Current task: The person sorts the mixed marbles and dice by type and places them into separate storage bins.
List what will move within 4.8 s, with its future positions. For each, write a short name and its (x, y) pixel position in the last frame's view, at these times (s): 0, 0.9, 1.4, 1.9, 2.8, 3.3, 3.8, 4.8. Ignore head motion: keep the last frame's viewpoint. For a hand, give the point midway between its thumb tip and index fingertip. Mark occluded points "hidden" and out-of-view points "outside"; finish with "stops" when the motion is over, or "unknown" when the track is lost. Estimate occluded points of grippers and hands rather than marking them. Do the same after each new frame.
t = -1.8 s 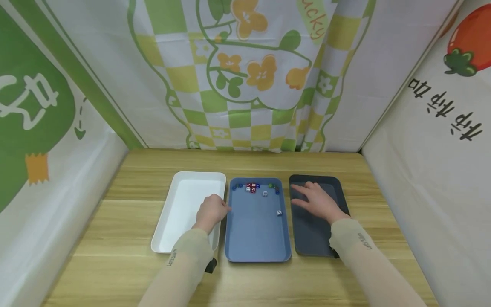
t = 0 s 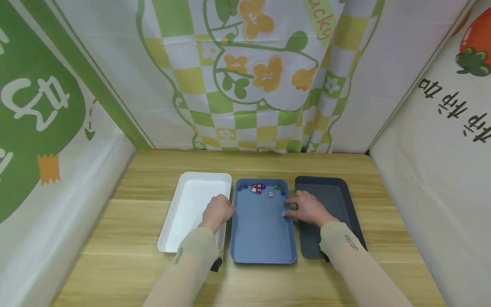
white die: (285, 214) (285, 214) (285, 214) (285, 214) (282, 209) (287, 199) (301, 193) (309, 196)
right hand: (277, 208) (277, 208) (277, 210) (277, 214) (275, 209) (279, 199) (293, 193) (301, 197)

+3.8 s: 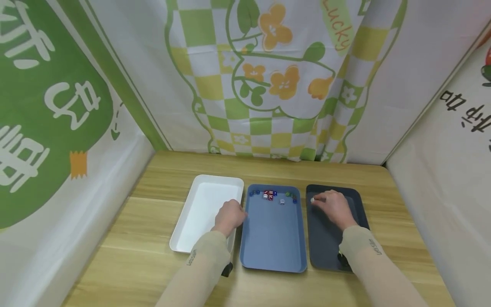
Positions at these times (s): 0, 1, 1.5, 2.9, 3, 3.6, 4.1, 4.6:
right hand: (305, 200) (314, 204) (310, 205) (312, 200) (313, 198) (305, 190) (291, 194) (281, 200)

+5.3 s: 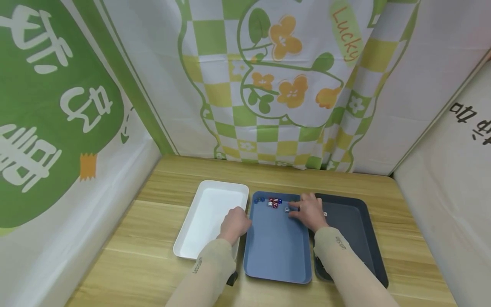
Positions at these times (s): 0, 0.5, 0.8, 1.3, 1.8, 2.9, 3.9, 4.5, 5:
white die: (287, 209) (286, 210) (287, 211) (296, 204) (313, 202) (329, 209) (330, 214) stops
right hand: (281, 208) (279, 211) (279, 210) (288, 204) (304, 202) (320, 207) (322, 213) stops

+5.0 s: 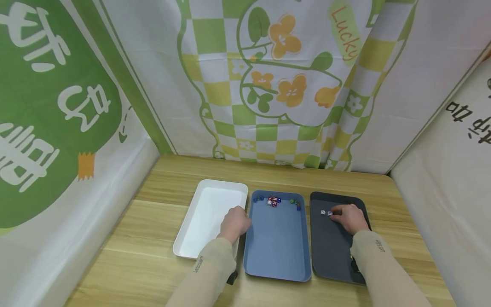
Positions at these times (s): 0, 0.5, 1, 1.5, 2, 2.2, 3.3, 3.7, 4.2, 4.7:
right hand: (322, 213) (321, 213) (321, 213) (318, 203) (303, 195) (296, 194) (269, 202) (268, 206) (269, 209) (268, 211)

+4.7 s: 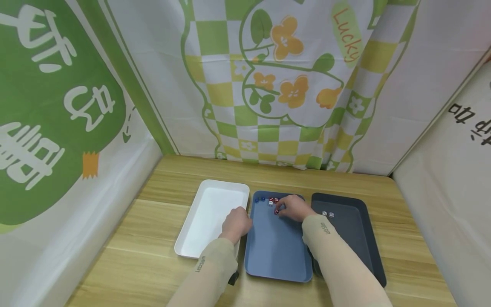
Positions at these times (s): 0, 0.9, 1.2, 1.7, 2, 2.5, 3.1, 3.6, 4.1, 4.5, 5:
red die: (276, 212) (277, 213) (279, 209) (290, 204) (299, 202) (312, 201) (328, 206) (337, 210) (340, 216) (338, 216) (334, 216)
right hand: (270, 212) (269, 213) (272, 210) (283, 205) (291, 203) (303, 202) (318, 207) (327, 210) (331, 216) (329, 216) (325, 216)

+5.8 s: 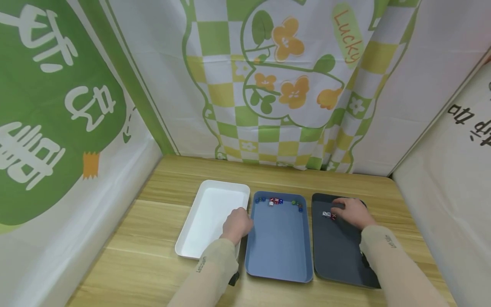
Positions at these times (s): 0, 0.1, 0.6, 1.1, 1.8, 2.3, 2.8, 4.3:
left hand: (241, 222) (241, 222) (241, 222) (241, 222) (241, 222) (241, 222) (248, 210) (292, 206)
right hand: (322, 205) (321, 203) (305, 208) (300, 214) (299, 216) stops

